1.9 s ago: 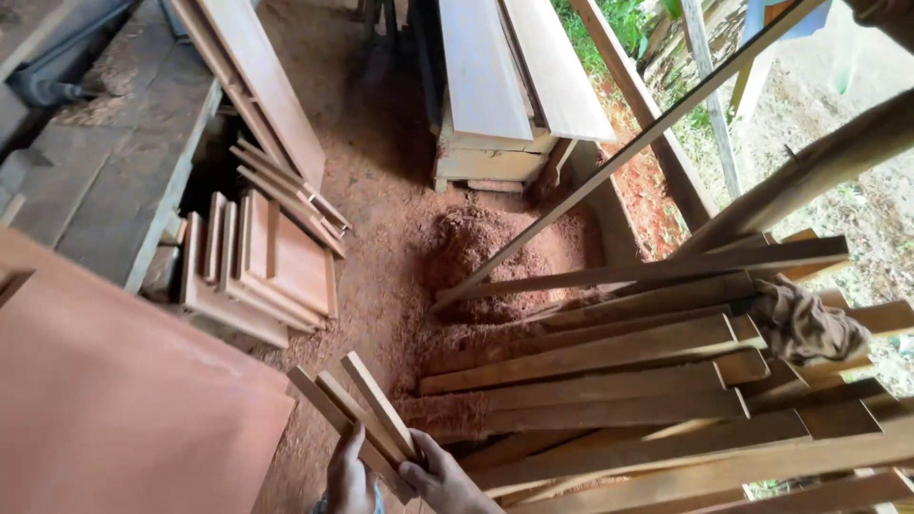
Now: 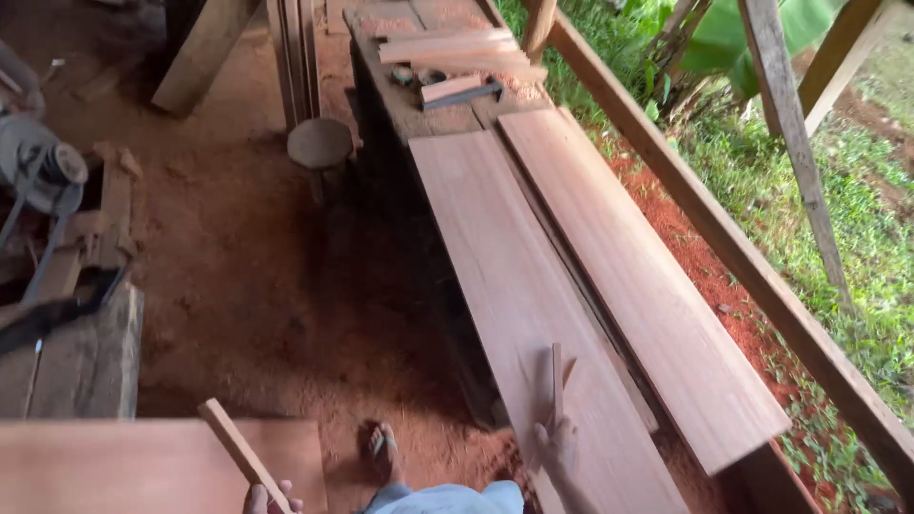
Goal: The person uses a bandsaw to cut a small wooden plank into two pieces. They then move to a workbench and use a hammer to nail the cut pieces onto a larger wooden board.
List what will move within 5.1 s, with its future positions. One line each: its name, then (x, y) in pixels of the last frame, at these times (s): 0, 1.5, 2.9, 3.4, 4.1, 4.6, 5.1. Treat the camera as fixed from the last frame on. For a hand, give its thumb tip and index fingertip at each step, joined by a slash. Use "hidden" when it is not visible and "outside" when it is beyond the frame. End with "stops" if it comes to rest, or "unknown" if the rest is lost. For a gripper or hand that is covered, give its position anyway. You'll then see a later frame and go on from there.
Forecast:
short narrow wooden strip: (249, 460) (414, 124) (448, 139) stops
pair of short wooden strips: (561, 393) (525, 203) (509, 198) stops
short wider wooden block: (451, 87) (451, 87) (451, 87) (451, 87) (451, 87) (449, 86) (448, 66)
left hand: (246, 487)/(246, 479) (411, 128)/(414, 135) (413, 83)/(415, 83) (434, 84)/(433, 86) (436, 74)/(442, 76) (428, 98)/(421, 103) (426, 66)/(418, 80)
right hand: (535, 424)/(554, 420) (500, 216)/(514, 222) (382, 273)/(400, 293) (412, 144)/(425, 152) (410, 113)/(421, 121) stops

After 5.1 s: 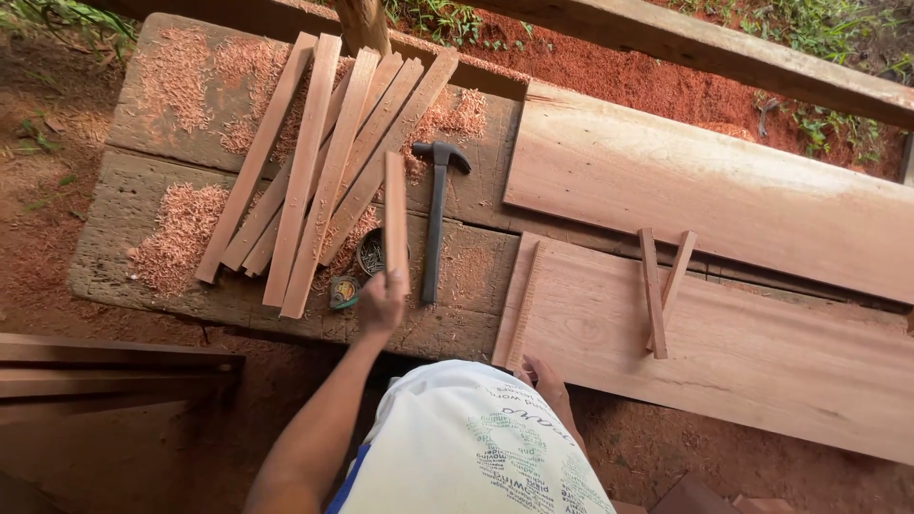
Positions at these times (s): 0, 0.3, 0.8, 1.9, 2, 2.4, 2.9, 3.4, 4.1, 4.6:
short wider wooden block: (396, 221) (313, 224) stops
black claw hammer: (436, 214) (436, 214) (434, 215) (619, 406) (624, 423) stops
left hand: (393, 269)/(399, 287) (330, 272)/(289, 269) (441, 299)/(415, 279) (527, 343)/(501, 318) (526, 337)/(511, 313) (538, 333)/(525, 307) (537, 333)/(524, 303) (511, 319)/(499, 309) (543, 329)/(529, 298) (551, 333)/(530, 299)
right hand: (517, 372)/(526, 355) (516, 374)/(525, 357) (535, 382)/(545, 367) (603, 412)/(608, 409) (606, 433)/(610, 426) (599, 441)/(604, 430) stops

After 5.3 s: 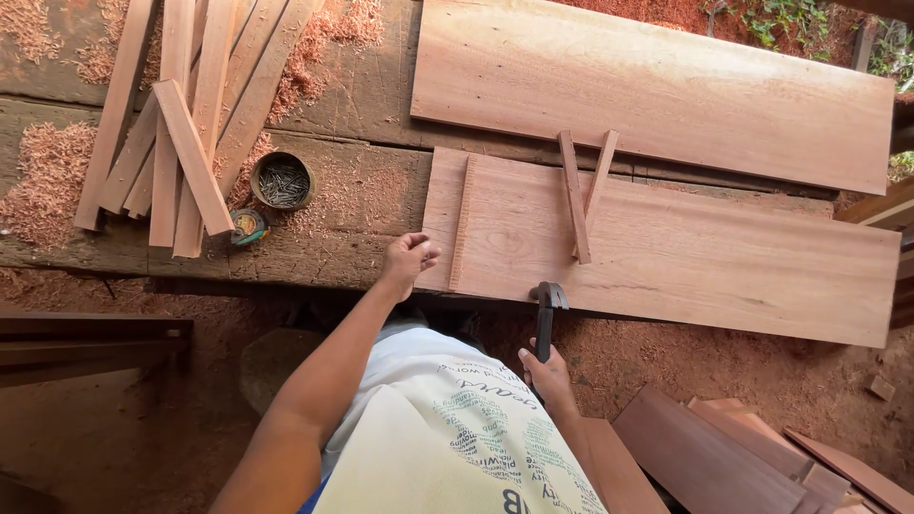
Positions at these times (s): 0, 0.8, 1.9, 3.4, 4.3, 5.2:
black claw hammer: (544, 331) (545, 330) (409, 255) (484, 283) (538, 315) (539, 314)
small metal nail: (431, 250) (426, 248) (339, 217) hidden (453, 247) (458, 244)
left hand: (429, 241)/(430, 237) (431, 242)/(427, 230) (347, 218)/(339, 215) (358, 208)/(350, 208) (454, 250)/(454, 245) (459, 248)/(460, 242)
right hand: (521, 350)/(530, 338) (524, 353)/(529, 347) (404, 281)/(417, 285) (464, 308)/(469, 323) (518, 335)/(524, 349) (517, 336)/(521, 348)

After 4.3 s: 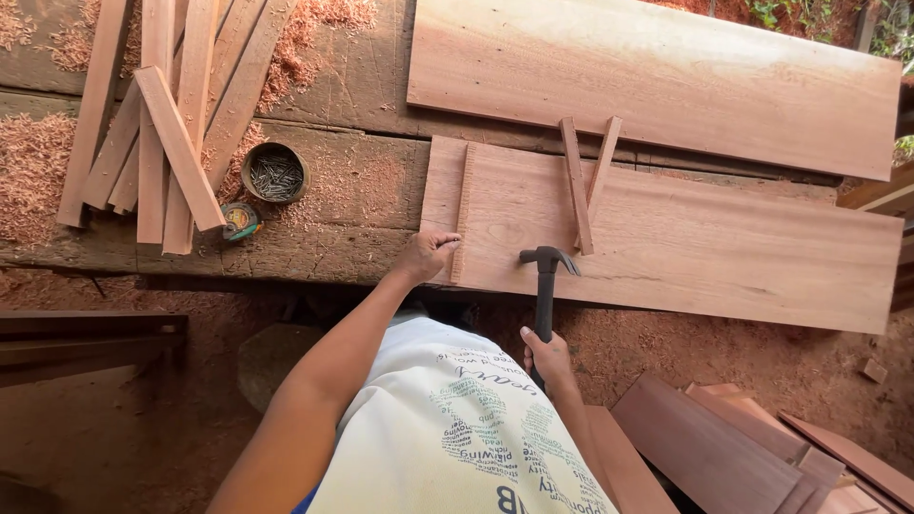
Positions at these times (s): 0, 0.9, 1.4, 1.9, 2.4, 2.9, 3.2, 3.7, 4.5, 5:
black claw hammer: (544, 308) (545, 307) (539, 303) (500, 295) (491, 292) (521, 311) (519, 308) (518, 308) (518, 295) (523, 299)
left hand: (458, 243)/(458, 238) (463, 241)/(464, 235) (465, 241)/(466, 237) (458, 248)/(463, 240) (458, 249)/(461, 240) (459, 211)/(458, 187) (478, 221)/(470, 181) (476, 221)/(469, 182) (461, 226)/(470, 185) (460, 224)/(470, 185)
right hand: (524, 329)/(531, 343) (523, 330)/(527, 342) (523, 328)/(528, 337) (494, 321)/(505, 319) (490, 321)/(501, 323) (514, 336)/(515, 352) (510, 334)/(514, 350) (509, 332)/(515, 349) (501, 327)/(506, 324) (500, 330)/(505, 328)

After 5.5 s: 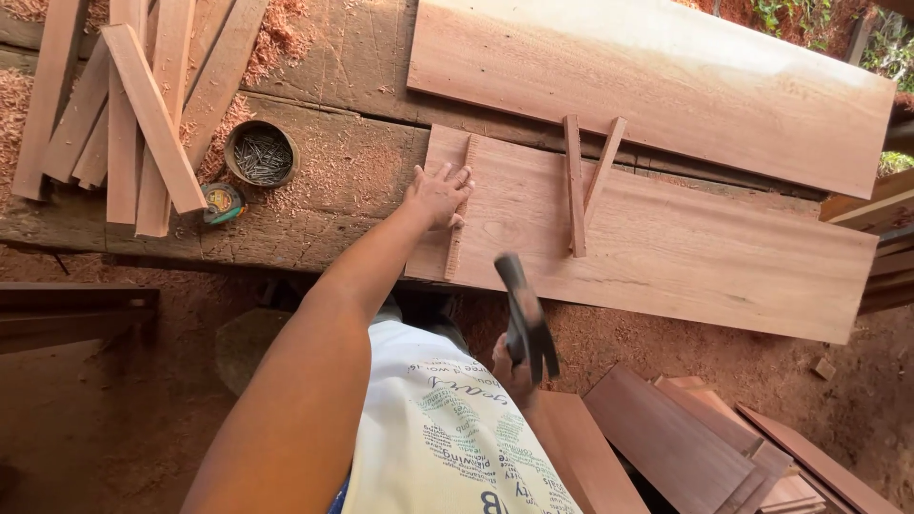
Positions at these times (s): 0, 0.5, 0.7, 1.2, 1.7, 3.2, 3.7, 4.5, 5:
black claw hammer: (523, 326) (488, 295) (502, 289) (490, 291) (490, 285) (532, 318) stops
small metal nail: hidden hidden hidden hidden hidden hidden (278, 154) (465, 171) (473, 165)
left hand: (460, 226)/(471, 185) (459, 225)/(471, 184) (460, 223)/(471, 182) (460, 227)/(471, 186) (460, 224)/(473, 182) (274, 156)/(273, 158) (265, 137)/(275, 140) (465, 176)/(466, 175) (475, 168)/(476, 163)
right hand: (495, 342)/(497, 341) (485, 321)/(491, 325) (492, 322)/(495, 329) (486, 320)/(493, 329) (489, 316)/(495, 328) (526, 338)/(513, 362) (533, 337)/(522, 361) stops

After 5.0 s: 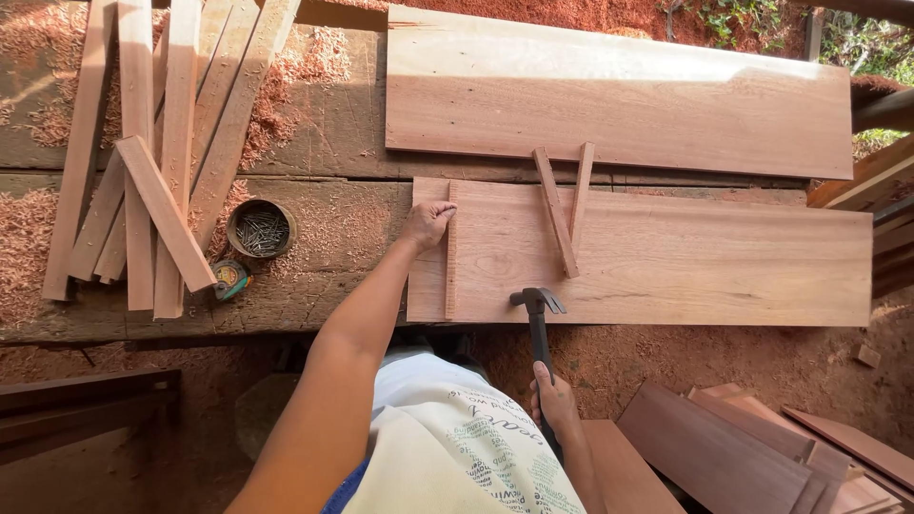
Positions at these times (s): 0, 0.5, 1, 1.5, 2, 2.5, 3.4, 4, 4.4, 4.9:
black claw hammer: (540, 344) (540, 344) (506, 283) (491, 265) (516, 294) (487, 234) (514, 268) (484, 252) (499, 249) (511, 266)
left hand: (455, 211)/(456, 206) (455, 211)/(455, 207) (454, 216)/(457, 209) (453, 217)/(456, 212) (466, 246)/(439, 212) (462, 249)/(439, 213) (460, 249)/(417, 217) (458, 247)/(435, 215) stops
right hand: (539, 364)/(534, 390) (539, 363)/(535, 390) (505, 317)/(512, 322) (489, 293)/(501, 301) (515, 321)/(513, 333) (486, 253)/(496, 266) (499, 298)/(509, 278) (484, 281)/(495, 293) (493, 275)/(496, 290) (497, 300)/(494, 307)

